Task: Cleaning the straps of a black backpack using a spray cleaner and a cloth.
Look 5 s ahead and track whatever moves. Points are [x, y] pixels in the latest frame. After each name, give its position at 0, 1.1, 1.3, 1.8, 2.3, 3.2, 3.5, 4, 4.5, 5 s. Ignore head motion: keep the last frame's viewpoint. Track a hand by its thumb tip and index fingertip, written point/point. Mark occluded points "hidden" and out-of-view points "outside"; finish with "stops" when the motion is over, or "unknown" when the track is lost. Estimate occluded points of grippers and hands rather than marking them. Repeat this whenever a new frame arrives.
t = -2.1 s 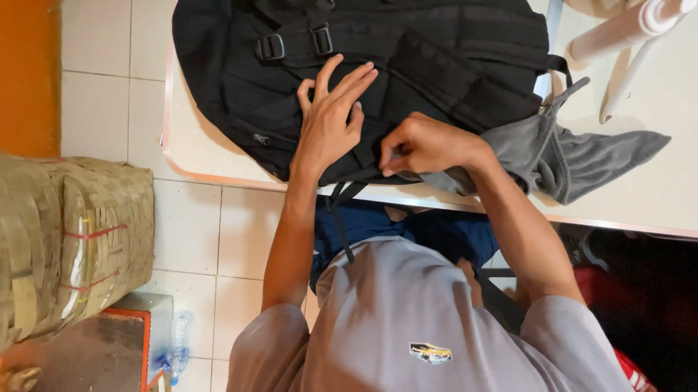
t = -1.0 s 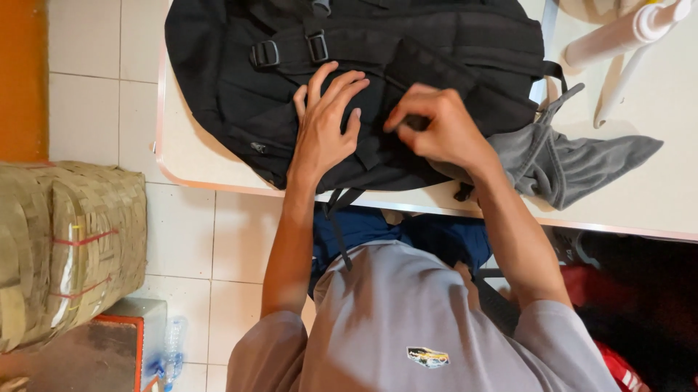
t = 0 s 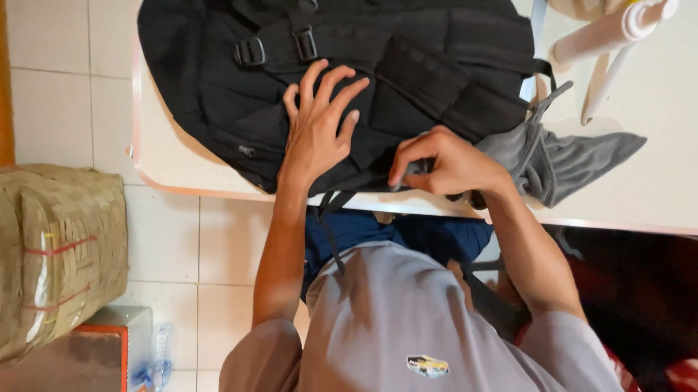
black backpack: [336, 74] [336, 74] [336, 74] [336, 74] [340, 78] [344, 69] [346, 73] [349, 68] [361, 73] [359, 71]
gray cloth: [534, 161] [530, 162] [526, 162] [553, 170] [530, 167] [533, 161] [533, 166] [535, 167] [537, 170] [531, 165]
left hand: [349, 114]/[367, 84] [355, 119]/[367, 92] [353, 118]/[368, 89] [352, 164]/[368, 178] [348, 175]/[351, 156] [349, 165]/[348, 152] [338, 90]/[332, 60] [314, 55]/[291, 34] [303, 108]/[290, 54] [364, 153]/[366, 148]
right hand: [400, 169]/[390, 174] [391, 93]/[378, 90] [382, 156]/[371, 157] [440, 144]/[436, 131] [382, 191]/[380, 194] [391, 186]/[384, 175] [402, 134]/[402, 123] [400, 132]/[406, 131] [399, 142]/[399, 131] [412, 143]/[409, 135]

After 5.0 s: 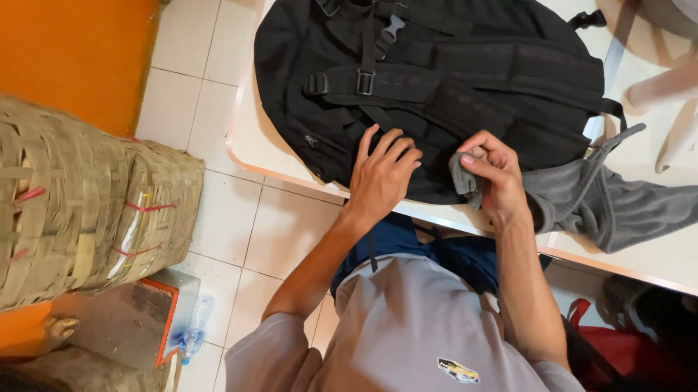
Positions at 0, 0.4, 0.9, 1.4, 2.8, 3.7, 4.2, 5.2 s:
gray cloth: [583, 196] [585, 197] [582, 200] [584, 196] [591, 201] [583, 200] [591, 204] [603, 201]
left hand: [417, 159]/[419, 155] [417, 170]/[419, 172] [411, 181]/[415, 178] [310, 75]/[304, 78] [377, 46]/[369, 35] [373, 101]/[360, 94] [340, 37]/[342, 6] [464, 44]/[461, 33]
right hand: [464, 158]/[462, 151] [466, 160]/[462, 152] [421, 164]/[419, 155] [422, 156]/[422, 152] [426, 157]/[428, 156] [433, 149]/[431, 139] [439, 147]/[439, 145] [444, 150]/[444, 150]

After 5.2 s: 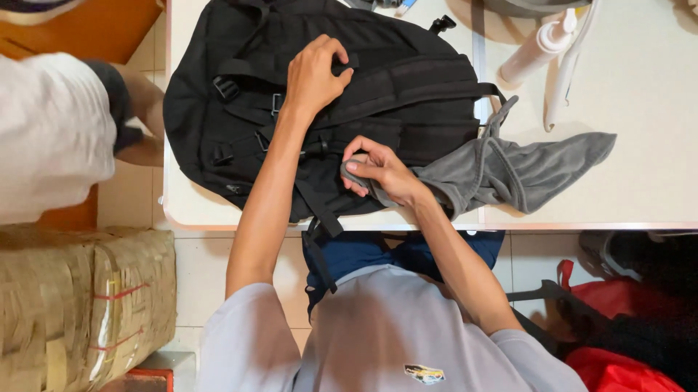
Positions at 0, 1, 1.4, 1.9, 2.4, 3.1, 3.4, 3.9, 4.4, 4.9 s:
left hand: [349, 68]/[341, 61] [343, 91]/[354, 75] [369, 105]/[363, 84] [370, 105]/[363, 89] [361, 103]/[361, 103] [361, 105]/[364, 102] [361, 107]/[365, 104] [360, 108]/[368, 105] [364, 108]/[369, 106] [366, 111]/[370, 104]
right hand: [344, 164]/[347, 163] [363, 120]/[369, 114] [372, 75]/[379, 85] [371, 90]/[371, 90] [393, 73]/[392, 90] [369, 100]/[368, 96] [371, 99]/[375, 93] [371, 100]/[378, 102] [388, 92]/[400, 98] [390, 94]/[401, 96]

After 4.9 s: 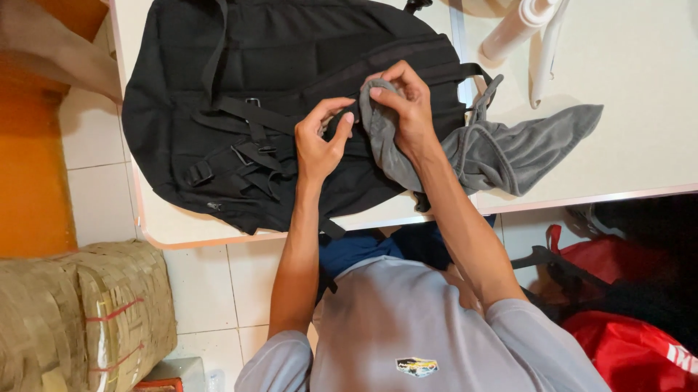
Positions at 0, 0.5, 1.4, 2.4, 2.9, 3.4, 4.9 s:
crumpled banknotes: hidden hidden hidden [226, 55] [210, 41] [214, 26] [6, 236]
left hand: [348, 112]/[352, 104] [348, 111]/[346, 90] [331, 105]/[345, 90] [345, 108]/[349, 118] [270, 74]/[282, 46] [189, 30]/[194, 15] [75, 234]/[46, 228]
right hand: [372, 91]/[384, 92] [376, 91]/[389, 91] [368, 88]/[380, 89] [356, 108]/[358, 98] [367, 99]/[370, 93] [371, 99]/[373, 94] [366, 97]/[368, 73]

